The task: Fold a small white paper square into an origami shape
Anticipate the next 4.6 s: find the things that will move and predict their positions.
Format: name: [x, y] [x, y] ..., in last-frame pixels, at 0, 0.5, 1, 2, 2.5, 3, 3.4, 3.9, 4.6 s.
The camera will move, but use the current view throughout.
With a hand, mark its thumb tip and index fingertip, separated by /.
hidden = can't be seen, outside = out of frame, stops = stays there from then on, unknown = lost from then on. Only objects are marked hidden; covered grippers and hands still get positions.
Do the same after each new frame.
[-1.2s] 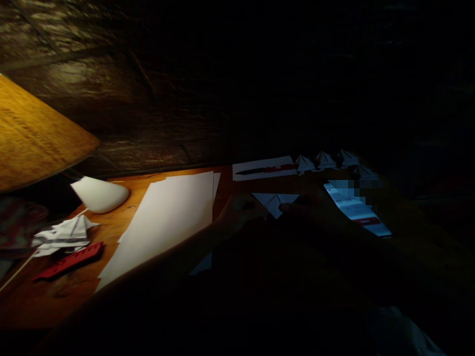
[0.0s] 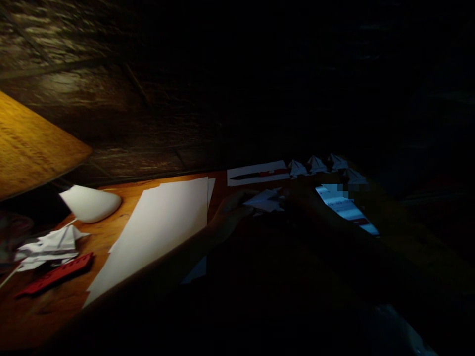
small folded white origami paper: [265, 201] [266, 206] [265, 208] [272, 199] [277, 197] [277, 225] [274, 223] [268, 226] [263, 220]
left hand: [254, 210]/[259, 196] [257, 208]/[258, 199] [258, 206]/[257, 201] [254, 200]/[264, 198] [256, 204]/[264, 200] [254, 202]/[262, 205] [260, 211]/[262, 201] [260, 214]/[261, 202] [246, 194]/[257, 198]
right hand: [280, 192]/[276, 202] [275, 203]/[277, 206] [275, 204]/[277, 207] [284, 192]/[279, 198] [284, 196]/[278, 206] [278, 209]/[275, 206] [281, 204]/[274, 204] [281, 208]/[271, 210] [280, 210]/[271, 208]

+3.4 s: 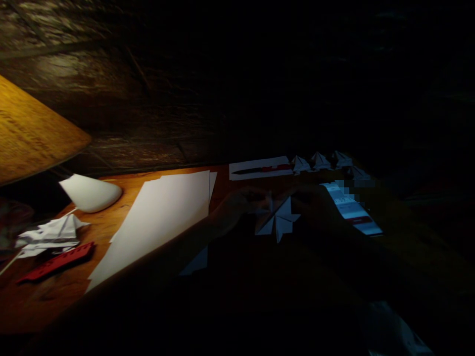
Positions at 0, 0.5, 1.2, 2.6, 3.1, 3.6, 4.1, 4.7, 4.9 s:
small folded white origami paper: [277, 218] [270, 220] [265, 215] [267, 224] [266, 224] [271, 212] [270, 209] stops
left hand: [263, 206]/[265, 196] [263, 208]/[263, 197] [249, 188]/[259, 193] [264, 233]/[277, 226] [264, 234]/[272, 234] [263, 237]/[276, 229] [268, 237]/[273, 231] stops
right hand: [285, 199]/[277, 199] [284, 204]/[274, 205] [283, 205]/[274, 203] [285, 231]/[279, 221] [281, 237]/[274, 233] [280, 238]/[275, 234] [276, 236]/[270, 224] [277, 238]/[273, 233] [277, 237]/[274, 235]

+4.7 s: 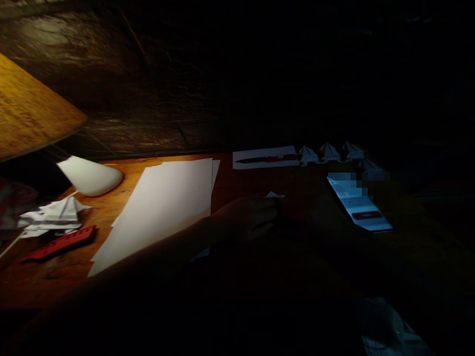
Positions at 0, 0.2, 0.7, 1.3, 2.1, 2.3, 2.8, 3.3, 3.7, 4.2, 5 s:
small folded white origami paper: [273, 198] [274, 198] [273, 204] [274, 214] [271, 210] [273, 214] [274, 215] [273, 215] [266, 210] [269, 214] [270, 211]
left hand: [272, 226]/[276, 223] [272, 228]/[273, 223] [272, 223]/[271, 222] [275, 221]/[272, 223] [270, 224]/[272, 222] [273, 222]/[275, 222] [273, 222]/[269, 223] [271, 219]/[270, 225] [271, 219]/[273, 209] [255, 213]/[279, 222] [250, 215]/[277, 222]
right hand: [281, 229]/[276, 224] [281, 228]/[278, 226] [281, 219]/[279, 219] [286, 217]/[282, 216] [287, 222]/[279, 220] [286, 219]/[281, 218] [286, 216]/[283, 214] [287, 213]/[284, 214] [283, 212]/[282, 205] [281, 212]/[282, 211] [281, 214]/[281, 210]

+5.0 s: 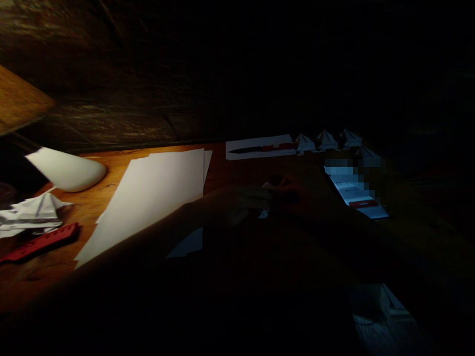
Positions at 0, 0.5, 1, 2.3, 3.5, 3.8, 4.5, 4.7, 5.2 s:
left hand: [244, 207]/[272, 213] [245, 207]/[271, 215] [247, 206]/[266, 215] [248, 208]/[267, 215] [259, 218]/[275, 213] [264, 220]/[276, 216] [260, 215]/[274, 215] [260, 218]/[273, 217] [258, 224]/[272, 217]
right hand: [276, 205]/[276, 201] [271, 198]/[275, 194] [268, 197]/[271, 193] [273, 204]/[268, 201] [278, 200]/[271, 189] [280, 201]/[273, 192] [279, 204]/[269, 186] stops

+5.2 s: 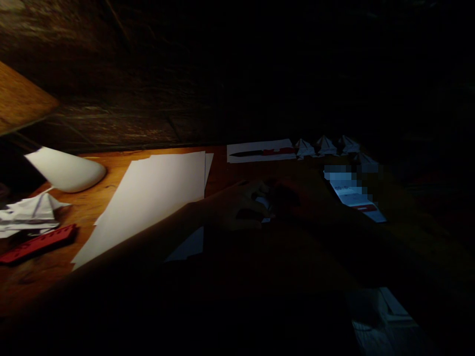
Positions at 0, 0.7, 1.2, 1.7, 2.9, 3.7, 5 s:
left hand: [259, 228]/[273, 221] [258, 228]/[272, 220] [256, 223]/[267, 221] [258, 225]/[276, 213] [266, 216]/[276, 216] stops
right hand: [279, 208]/[270, 192] [280, 211]/[272, 205] [280, 213]/[273, 207] [279, 208]/[272, 205] [281, 206]/[279, 204] [281, 209]/[277, 205] [284, 210]/[267, 195]

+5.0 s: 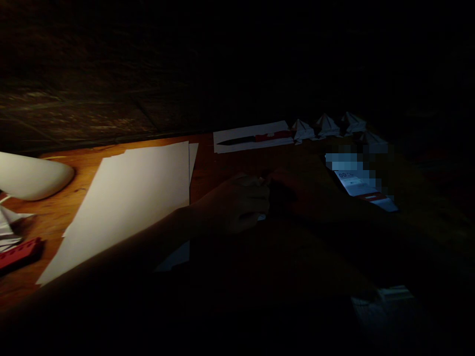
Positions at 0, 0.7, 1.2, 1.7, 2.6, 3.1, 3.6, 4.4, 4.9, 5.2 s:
left hand: [262, 214]/[266, 217] [262, 213]/[270, 216] [253, 216]/[270, 220] [247, 216]/[264, 222] [248, 210]/[274, 213] [252, 212]/[269, 218] [256, 215]/[268, 216] [244, 206]/[261, 213] [259, 215]/[283, 211] [269, 237]/[279, 210]
right hand: [281, 204]/[261, 188] [283, 203]/[261, 188] [276, 205]/[263, 190] [277, 204]/[264, 193] [281, 199]/[266, 192] [273, 206]/[265, 190] [280, 191]/[271, 188] [291, 209]/[271, 202] [283, 194]/[278, 183] [290, 195]/[290, 192]

